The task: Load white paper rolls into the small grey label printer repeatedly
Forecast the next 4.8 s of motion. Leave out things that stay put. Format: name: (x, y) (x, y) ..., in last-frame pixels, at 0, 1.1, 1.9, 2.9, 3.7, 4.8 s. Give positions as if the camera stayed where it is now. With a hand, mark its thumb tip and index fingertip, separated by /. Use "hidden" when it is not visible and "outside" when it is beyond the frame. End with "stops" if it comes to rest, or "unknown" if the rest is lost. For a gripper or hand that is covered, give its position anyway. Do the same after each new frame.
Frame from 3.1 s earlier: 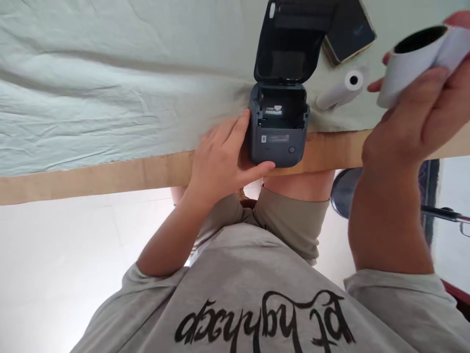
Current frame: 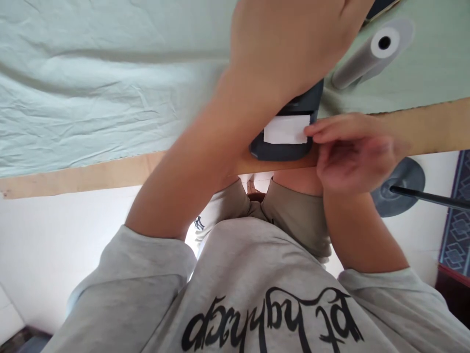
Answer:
white paper roll with wide black core: (286, 129) (286, 128) (286, 128) (286, 128) (286, 128) (286, 102)
left hand: outside/(321, 14) outside/(300, 35) (262, 147)/(262, 97) (282, 171)/(254, 92) (282, 167)/(260, 95) (276, 151)/(260, 94)
right hand: (377, 135)/(312, 147) (339, 123)/(318, 116) (323, 114)/(319, 118) (330, 92)/(323, 126) (305, 101)/(325, 126) (290, 102)/(277, 79)

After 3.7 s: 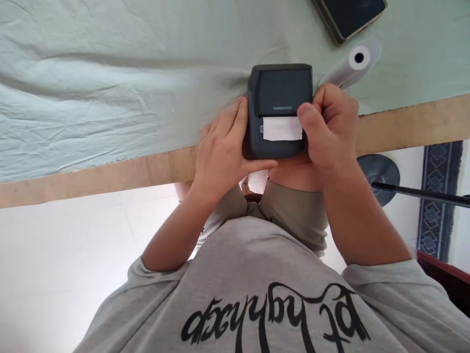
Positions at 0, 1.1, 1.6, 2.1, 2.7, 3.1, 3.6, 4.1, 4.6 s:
white paper roll with wide black core: (281, 128) (280, 106) (421, 50) (439, 43) (425, 57) stops
left hand: (280, 164)/(257, 99) (276, 148)/(257, 98) (261, 141)/(256, 104) (262, 138)/(259, 103) (263, 137)/(259, 102) (265, 137)/(260, 99) stops
right hand: (301, 103)/(316, 126) (284, 106)/(271, 86) (433, 57)/(401, 12) (386, 78)/(435, 45) (326, 94)/(336, 49) (323, 97)/(350, 65) (317, 99)/(347, 61) (328, 95)/(346, 52) (338, 92)/(348, 60)

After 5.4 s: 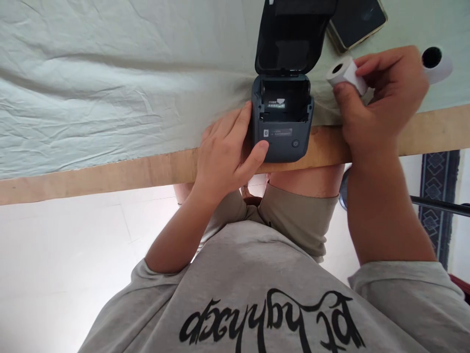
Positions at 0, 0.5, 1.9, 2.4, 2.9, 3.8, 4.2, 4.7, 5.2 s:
small grey label printer: (282, 119) (282, 119) (282, 119) (277, 117) (282, 113) (279, 120) (293, 112) (282, 113) (283, 112)
white paper roll with narrow core: (347, 76) (297, 88) (285, 113) (285, 115) (282, 132) stops
left hand: (269, 143)/(262, 106) (269, 143)/(262, 106) (271, 142)/(264, 103) outside outside/(339, 43) (344, 28)/(323, 56) (292, 62)/(290, 55) (278, 163)/(257, 103) (284, 167)/(254, 102)
right hand: (336, 93)/(348, 81) (288, 101)/(291, 94) (290, 152)/(286, 145) (293, 157)/(284, 149) (293, 156)/(285, 148) (331, 125)/(328, 128) (333, 123)/(327, 130) (344, 102)/(323, 129) (313, 91)/(318, 132)

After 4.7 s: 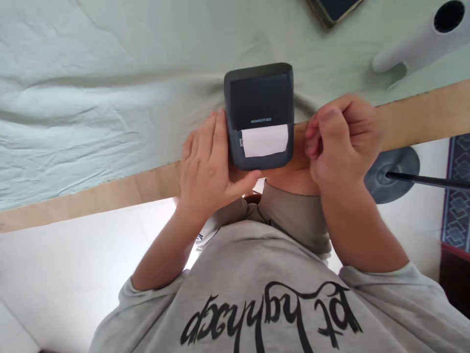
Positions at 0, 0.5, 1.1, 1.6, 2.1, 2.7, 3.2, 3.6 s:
white paper roll with narrow core: (264, 140) (264, 140) (264, 140) (264, 140) (264, 140) (264, 140) (264, 140) (262, 110)
left hand: (263, 172)/(232, 109) (271, 174)/(231, 107) (271, 173)/(236, 114) (222, 143)/(209, 124) (216, 135)/(199, 161) (220, 148)/(209, 176) (226, 148)/(208, 178) (230, 148)/(210, 179)
right hand: (323, 105)/(309, 132) (284, 96)/(303, 136) (279, 100)/(307, 134) (285, 105)/(302, 136) (281, 108)/(299, 136) (271, 128)/(306, 122) (270, 85)/(280, 84) (268, 108)/(258, 92)

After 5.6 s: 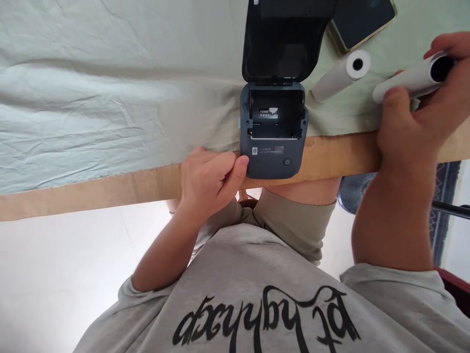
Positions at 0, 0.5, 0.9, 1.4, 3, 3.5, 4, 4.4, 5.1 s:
white paper roll with wide black core: (413, 79) (412, 81) (412, 73) (304, 98) (278, 129) (281, 128) (278, 147) stops
left hand: (242, 156)/(218, 185) (242, 157)/(217, 184) (243, 157)/(217, 186) (243, 158)/(218, 186) (231, 108)/(219, 149) unknown
right hand: (386, 104)/(420, 49) (373, 100)/(449, 45) (390, 90)/(422, 43) (293, 128)/(310, 83) (285, 160)/(272, 163) (294, 160)/(272, 164) (292, 162)/(271, 165) (293, 162)/(271, 164) (294, 162)/(277, 166)

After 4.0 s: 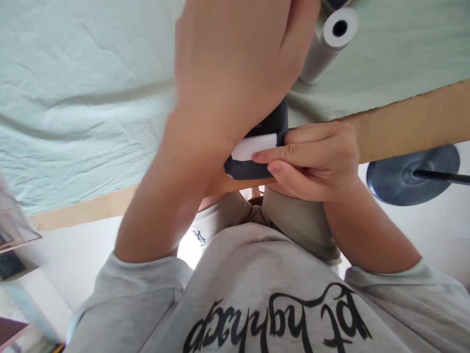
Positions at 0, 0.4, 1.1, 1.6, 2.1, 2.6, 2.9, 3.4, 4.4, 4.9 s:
white paper roll with wide black core: (253, 147) (253, 146) (254, 148) (254, 150) (254, 150) (254, 150) (254, 150) (254, 150) (254, 150) (259, 117)
left hand: outside/(249, 61) (286, 28)/(265, 54) (296, 25)/(279, 38) (196, 115)/(208, 120) (260, 189)/(224, 117) (266, 188)/(225, 117) (264, 190)/(228, 119) (264, 186)/(230, 119) (159, 160)/(186, 162) unknown
right hand: (266, 162)/(249, 166) (267, 162)/(249, 166) (267, 162)/(255, 167) (294, 124)/(299, 139) (278, 127)/(281, 129) (283, 112)/(278, 88) (283, 110)/(274, 88) (282, 117)/(272, 86) (257, 97)/(246, 96) (269, 121)/(248, 96)

